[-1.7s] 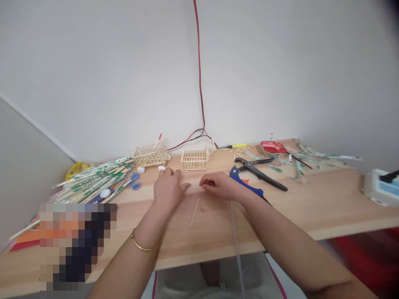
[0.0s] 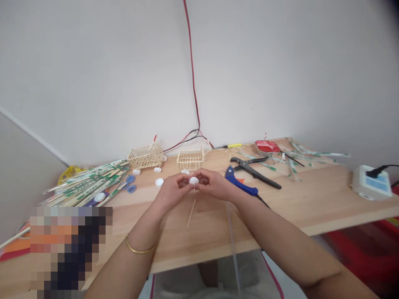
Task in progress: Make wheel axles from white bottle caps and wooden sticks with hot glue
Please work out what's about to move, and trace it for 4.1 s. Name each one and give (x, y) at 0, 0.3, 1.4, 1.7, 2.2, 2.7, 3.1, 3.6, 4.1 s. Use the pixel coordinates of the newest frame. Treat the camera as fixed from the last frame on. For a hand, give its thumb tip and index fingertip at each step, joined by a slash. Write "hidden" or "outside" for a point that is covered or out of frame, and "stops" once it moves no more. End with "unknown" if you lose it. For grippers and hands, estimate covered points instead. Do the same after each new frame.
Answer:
stick axle with two white cap wheels: (190, 177) (190, 176) (192, 179) (192, 181) (192, 182) (191, 181) (183, 177) (174, 185) (174, 185)
left hand: (196, 185)/(196, 181) (194, 185)/(194, 183) (196, 189)/(194, 189) (198, 192)/(193, 192) (197, 193)/(194, 193) (196, 194)/(196, 189) (180, 188)/(183, 188) (149, 167)/(148, 173) (161, 185)/(165, 181)
right hand: (194, 187)/(191, 181) (194, 188)/(191, 182) (195, 192)/(197, 189) (195, 194)/(197, 191) (196, 195)/(197, 192) (196, 193)/(195, 188) (198, 190)/(197, 186) (199, 188)/(198, 189) (199, 183)/(200, 185)

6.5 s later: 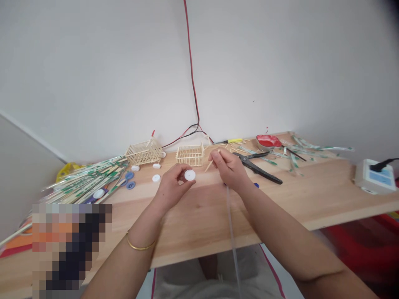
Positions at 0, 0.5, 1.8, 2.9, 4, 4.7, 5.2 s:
white bottle cap: (190, 175) (185, 169) (183, 168) (185, 170) (187, 170) stops
short wooden stick: (212, 161) (196, 186) stops
blue hot glue gun: (255, 184) hidden hidden (212, 173) stops
left hand: (193, 180)/(191, 171) (188, 174)/(187, 164) (188, 173)/(184, 165) (189, 172)/(187, 168) stops
right hand: (215, 154)/(211, 162) (214, 180)/(209, 174) unknown

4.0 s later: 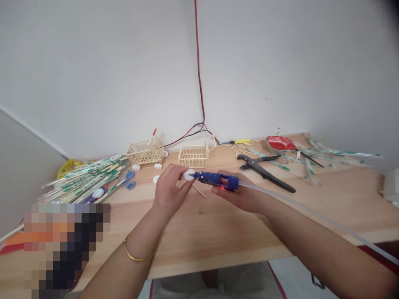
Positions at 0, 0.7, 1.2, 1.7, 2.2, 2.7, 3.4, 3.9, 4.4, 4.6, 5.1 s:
white bottle cap: (189, 174) (189, 176) (190, 176) (189, 176) (181, 167) (178, 165) (179, 166) (193, 176) (194, 178) stops
short wooden stick: (199, 191) (199, 191) (199, 191) (199, 191) (199, 191) (199, 191) (207, 166) (207, 171) (205, 174) (204, 174) (200, 172)
blue hot glue gun: (219, 180) (218, 180) (217, 181) (217, 177) (235, 174) (236, 176) (244, 179) (254, 182) stops
left hand: (192, 177)/(191, 172) (192, 178)/(190, 172) (191, 179)/(192, 172) (190, 177)/(190, 171) (184, 172)/(182, 159) (182, 171)/(180, 158) (185, 172)/(181, 162) (197, 182)/(194, 172) (199, 184)/(197, 172) (200, 183)/(198, 173) (199, 184)/(201, 171)
right hand: (213, 189)/(208, 181) (212, 189)/(208, 184) (211, 190)/(212, 189) (211, 182)/(215, 198) (235, 182)/(240, 180) (241, 181)/(239, 177) (206, 171)/(202, 168) (212, 172)/(204, 174) (207, 175)/(200, 176) (205, 176)/(198, 176) (200, 176)/(196, 175)

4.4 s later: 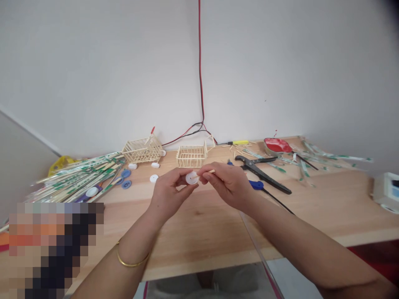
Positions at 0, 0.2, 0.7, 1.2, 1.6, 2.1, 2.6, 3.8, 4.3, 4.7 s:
short wooden stick: (204, 174) (204, 175) (199, 172) (190, 161) (193, 166) (192, 168) (192, 169) (180, 163) (179, 169) (187, 171)
blue hot glue gun: (253, 184) (253, 184) (253, 184) (253, 184) (253, 184) (253, 184) (253, 184) (234, 177) (247, 170) (240, 173)
left hand: (197, 184)/(195, 172) (198, 183)/(197, 173) (197, 184)/(199, 171) (189, 173)/(194, 173) (196, 177)/(201, 180) (199, 183)/(197, 180) (200, 184)/(198, 182) (191, 176)/(188, 172) (193, 181)/(195, 171) (192, 179)/(192, 170)
right hand: (206, 176)/(199, 177) (204, 177)/(197, 177) (199, 177)/(195, 176) (202, 176)/(197, 171) (198, 179)/(199, 176) (200, 181)/(197, 176) (201, 183)/(198, 179) (239, 182)/(235, 176) (248, 183)/(243, 176) unknown

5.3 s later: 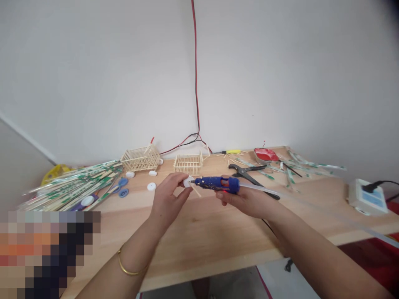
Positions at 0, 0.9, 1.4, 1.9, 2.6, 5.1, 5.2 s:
white bottle cap: (188, 182) (190, 184) (191, 183) (193, 188) (199, 202) (193, 193) (193, 193)
short wooden stick: (196, 190) (199, 198) (200, 195) (205, 181) (200, 188) (186, 191) (187, 191)
blue hot glue gun: (219, 184) (219, 184) (224, 181) (213, 170) (205, 173) (214, 184) (214, 184)
left hand: (189, 186)/(190, 178) (190, 188)/(192, 180) (191, 188)/(192, 180) (197, 194)/(195, 188) (202, 196)/(202, 185) (193, 197)/(193, 191) (193, 197)/(193, 191)
right hand: (217, 194)/(219, 200) (216, 193)/(221, 200) (218, 192)/(224, 196) (201, 183)/(202, 183) (198, 190)/(198, 187) (213, 195)/(209, 189) (213, 197)/(208, 190)

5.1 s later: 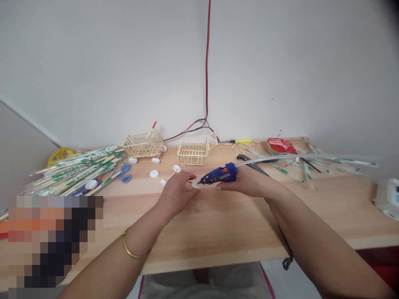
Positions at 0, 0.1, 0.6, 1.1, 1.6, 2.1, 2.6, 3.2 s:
white bottle cap: (196, 184) (197, 183) (197, 186) (197, 187) (196, 187) (195, 180) stops
blue hot glue gun: (220, 175) (221, 175) (219, 177) (218, 182) (217, 183) (219, 176) (223, 172) (223, 168)
right hand: (219, 187)/(214, 180) (219, 189)/(213, 181) (218, 190)/(215, 184) (218, 192)/(220, 188) (218, 194)/(220, 189) (217, 187)/(210, 178) (217, 182)/(210, 175) (219, 184)/(218, 180)

